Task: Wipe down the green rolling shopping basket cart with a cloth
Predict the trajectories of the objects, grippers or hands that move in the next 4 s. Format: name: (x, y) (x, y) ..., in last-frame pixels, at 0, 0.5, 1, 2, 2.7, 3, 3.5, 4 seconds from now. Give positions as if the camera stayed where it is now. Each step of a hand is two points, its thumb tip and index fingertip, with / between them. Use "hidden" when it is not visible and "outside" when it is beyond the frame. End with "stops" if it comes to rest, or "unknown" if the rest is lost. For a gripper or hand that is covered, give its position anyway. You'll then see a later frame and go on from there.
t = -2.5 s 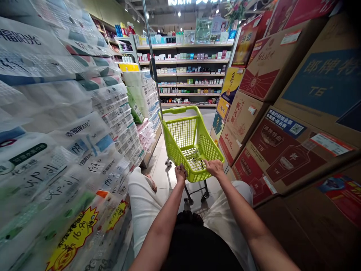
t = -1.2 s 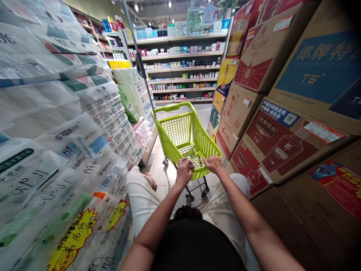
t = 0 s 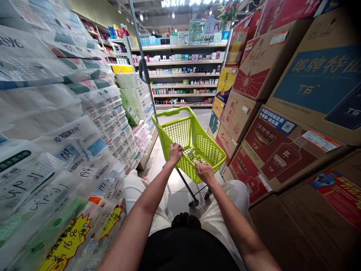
small mauve cloth: (179, 148) (169, 137) (161, 128) (161, 137) (176, 150) (179, 154) (182, 164) (190, 173)
left hand: (180, 149)/(181, 148) (170, 139)/(171, 137) (164, 129)/(163, 128) (162, 139)/(164, 135) (174, 151)/(177, 146) (178, 156)/(181, 151) (185, 166)/(187, 161) (191, 175)/(193, 170)
right hand: (196, 164)/(197, 170) (194, 165)/(196, 171) (198, 166)/(199, 172) (199, 167)/(201, 173) (215, 157)/(211, 162) (208, 158)/(207, 165) (202, 158)/(203, 167) (202, 158)/(202, 167)

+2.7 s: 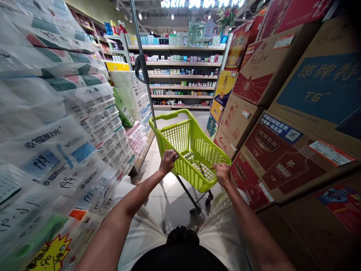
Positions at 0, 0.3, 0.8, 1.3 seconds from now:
small mauve cloth: (174, 155) (177, 159) (181, 171) (189, 182)
left hand: (172, 156)/(175, 151) (176, 161)/(179, 157) (183, 174)/(185, 168) (189, 183)/(192, 178)
right hand: (216, 164)/(210, 169) (208, 165)/(206, 173) (202, 165)/(202, 175) (202, 165)/(202, 174)

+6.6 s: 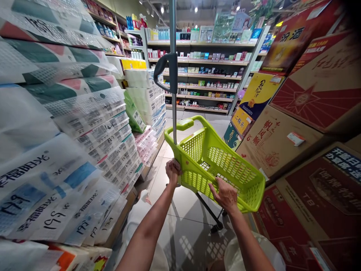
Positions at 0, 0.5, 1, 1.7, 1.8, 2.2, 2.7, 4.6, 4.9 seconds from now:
green shopping basket cart: (212, 164) (214, 165) (216, 168) (220, 170) (221, 170) (221, 169) (224, 172) stops
small mauve cloth: (175, 166) (199, 165) (174, 158) (177, 156) (175, 158) (177, 155) (179, 155) (192, 195) (191, 195)
left hand: (171, 160)/(173, 160) (198, 164)/(201, 162) (174, 159)/(175, 154) (177, 156)/(177, 156) (178, 156)/(177, 156) (181, 153)/(181, 153) (187, 146)/(187, 149) (192, 188)/(191, 187) unknown
right hand: (211, 184)/(214, 179) (218, 189)/(218, 181) (228, 192)/(227, 189) (233, 193)/(231, 189) (230, 192)/(225, 186) (221, 191)/(218, 183) (224, 193)/(222, 185) (236, 193)/(234, 189) (227, 191)/(221, 180)

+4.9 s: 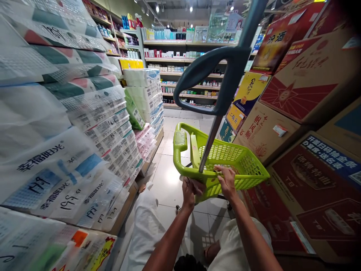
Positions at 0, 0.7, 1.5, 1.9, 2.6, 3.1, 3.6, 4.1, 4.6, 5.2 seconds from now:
green shopping basket cart: (219, 163) (217, 163) (218, 162) (216, 163) (215, 169) (212, 173) (211, 175) (214, 175) (215, 176) (215, 172)
small mauve cloth: (188, 181) (183, 181) (193, 168) (203, 172) (209, 181) (197, 172) (188, 173) (191, 167) (187, 152) (217, 171)
right hand: (220, 177)/(215, 168) (220, 172)/(214, 176) (221, 172)/(215, 177) (224, 173)/(218, 178) (229, 191)/(221, 184) (230, 187)/(220, 187) (231, 189)/(222, 192) (235, 190)/(226, 192) (242, 187)/(232, 190) (239, 185)/(237, 192)

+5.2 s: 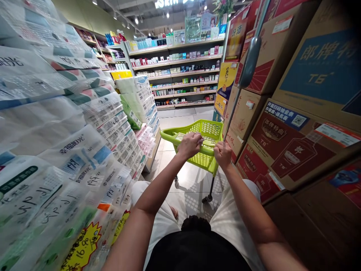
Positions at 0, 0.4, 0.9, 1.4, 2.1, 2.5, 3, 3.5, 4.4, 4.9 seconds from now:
green shopping basket cart: (197, 143) (198, 144) (196, 145) (195, 146) (192, 147) (190, 146) (189, 147) (189, 148) (191, 149) (199, 148)
small mauve cloth: (198, 141) (185, 132) (187, 135) (197, 141) (181, 145) (167, 153) (161, 153) (157, 157) (174, 158) (181, 156)
left hand: (199, 140)/(201, 140) (186, 133)/(185, 133) (190, 135)/(189, 136) (200, 144)/(201, 142) (184, 148)/(186, 144) (170, 154)/(167, 151) (162, 148)/(153, 151) (159, 150)/(152, 151) (178, 160)/(168, 156) (181, 161)/(178, 154)
right hand: (216, 147)/(215, 154) (215, 147)/(213, 152) (208, 146)/(212, 155) (214, 147)/(216, 154) (213, 148)/(215, 155) (211, 149)/(213, 155) (211, 149)/(213, 156) (210, 150)/(213, 156) (213, 151)/(216, 157) (209, 148)/(214, 154)

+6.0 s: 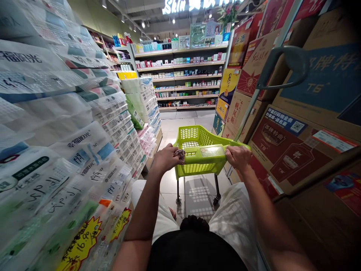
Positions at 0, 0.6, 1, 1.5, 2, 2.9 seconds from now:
small mauve cloth: (179, 154) (190, 155) (178, 166) (173, 160) (173, 162) (178, 168)
left hand: (180, 158)/(179, 158) (190, 157)/(193, 157) (182, 173)/(181, 168) (170, 156)/(172, 155) (171, 163)/(171, 161) (176, 164)/(177, 162)
right hand: (227, 150)/(229, 155) (230, 150)/(230, 154) (214, 152)/(211, 144) (205, 153)/(202, 148) (206, 153)/(203, 148) (217, 155)/(210, 151)

